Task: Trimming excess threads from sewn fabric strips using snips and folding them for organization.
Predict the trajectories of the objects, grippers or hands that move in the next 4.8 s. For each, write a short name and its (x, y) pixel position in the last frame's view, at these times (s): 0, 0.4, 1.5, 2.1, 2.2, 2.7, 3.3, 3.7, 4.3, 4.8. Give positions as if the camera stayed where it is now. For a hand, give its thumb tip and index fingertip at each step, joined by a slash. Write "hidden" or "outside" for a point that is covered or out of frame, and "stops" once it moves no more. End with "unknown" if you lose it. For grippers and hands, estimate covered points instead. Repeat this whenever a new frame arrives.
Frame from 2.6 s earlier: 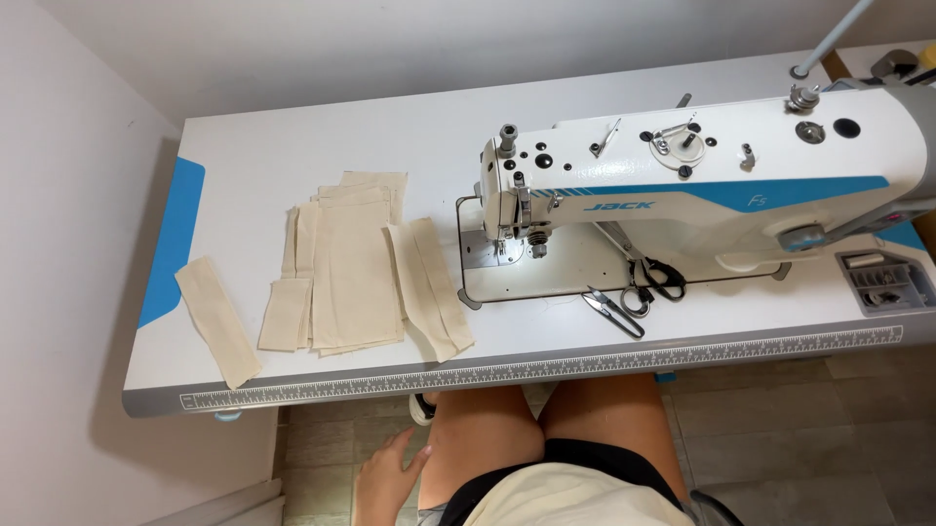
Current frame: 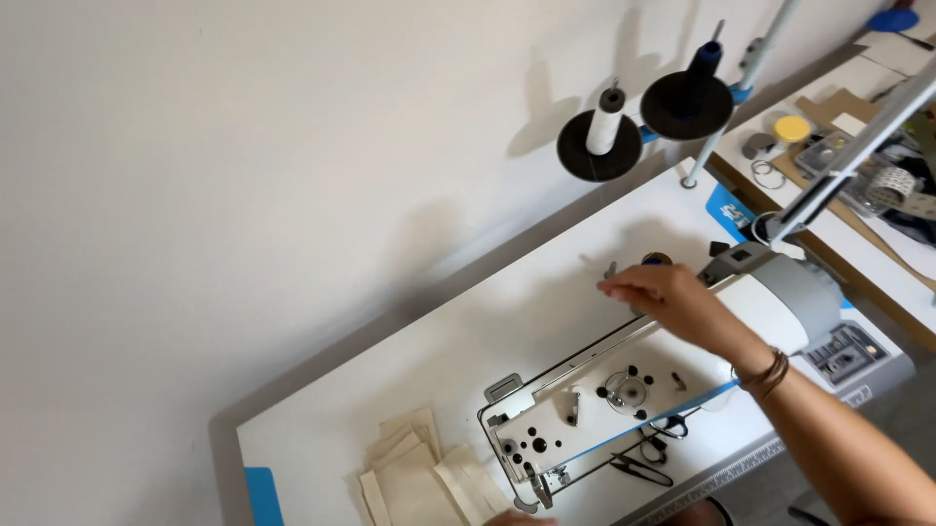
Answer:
white sewing thread: (603, 248) (601, 240) (583, 204) (601, 210) (590, 215) (623, 228) (627, 232) (622, 233) (614, 144) (610, 96)
left hand: (559, 524)/outside (602, 311)/(620, 265) (536, 204)/(544, 211) (493, 225)/(486, 208) (514, 218)/(503, 182) (607, 238)/(611, 229) (614, 243)/(616, 231) (613, 244)/(620, 243) (643, 290)/(652, 290) (602, 67)/(612, 68)
right hand: (613, 294)/(598, 281) (610, 318)/(613, 300) (649, 187)/(644, 188) (627, 214)/(626, 212) (608, 220)/(610, 220) (633, 228)/(643, 223) (641, 264)/(664, 231) (711, 218)/(713, 212) (737, 175)/(737, 171) (667, 0)/(662, 13)

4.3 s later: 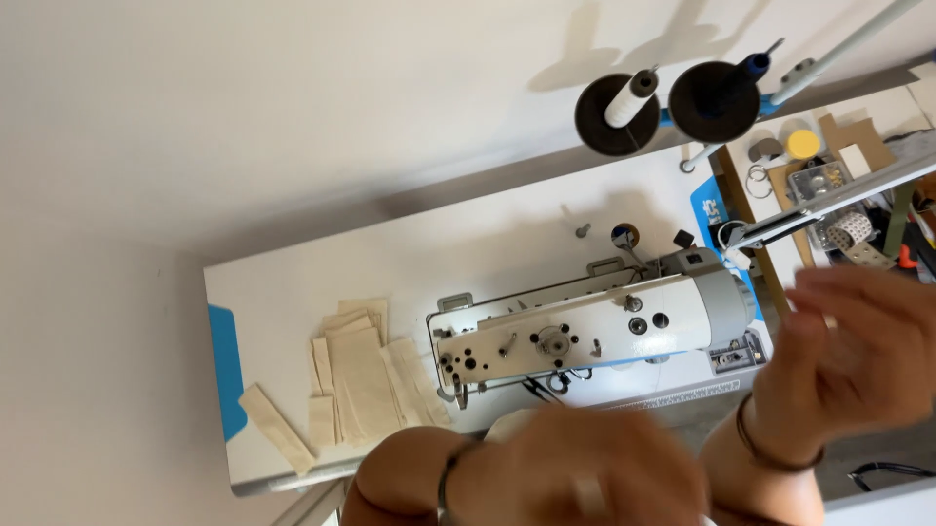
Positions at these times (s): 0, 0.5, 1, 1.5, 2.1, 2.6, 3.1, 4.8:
white sewing thread: (673, 230) (683, 143) outside outside outside outside outside (644, 167)
left hand: (660, 432)/(670, 452) (685, 106)/(697, 106) outside outside outside outside outside unknown
right hand: (802, 303)/(803, 283) (794, 11)/(782, 31) outside outside outside outside outside (665, 296)/(657, 303)

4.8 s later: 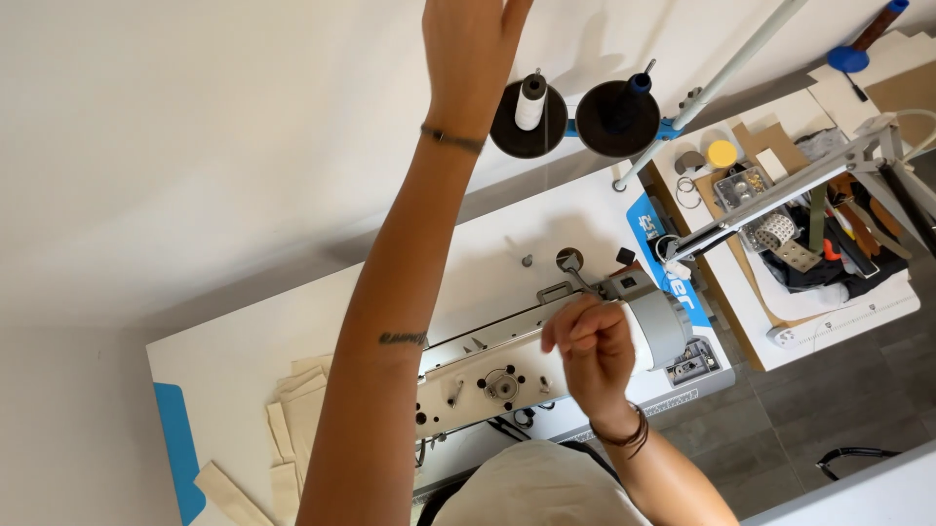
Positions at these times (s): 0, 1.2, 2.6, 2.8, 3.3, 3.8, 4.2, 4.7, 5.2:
white sewing thread: (547, 205) (436, 358) outside (432, 449) (429, 383) (449, 371) (444, 368) (444, 368) (445, 360)
right hand: (582, 332)/(576, 338) (482, 462)/(480, 470) (523, 508)/(523, 487) (495, 462)/(498, 446) (474, 390)/(476, 383) (495, 432)/(495, 416) (495, 433)/(495, 421) (493, 434)/(493, 421) (480, 411)/(487, 398)

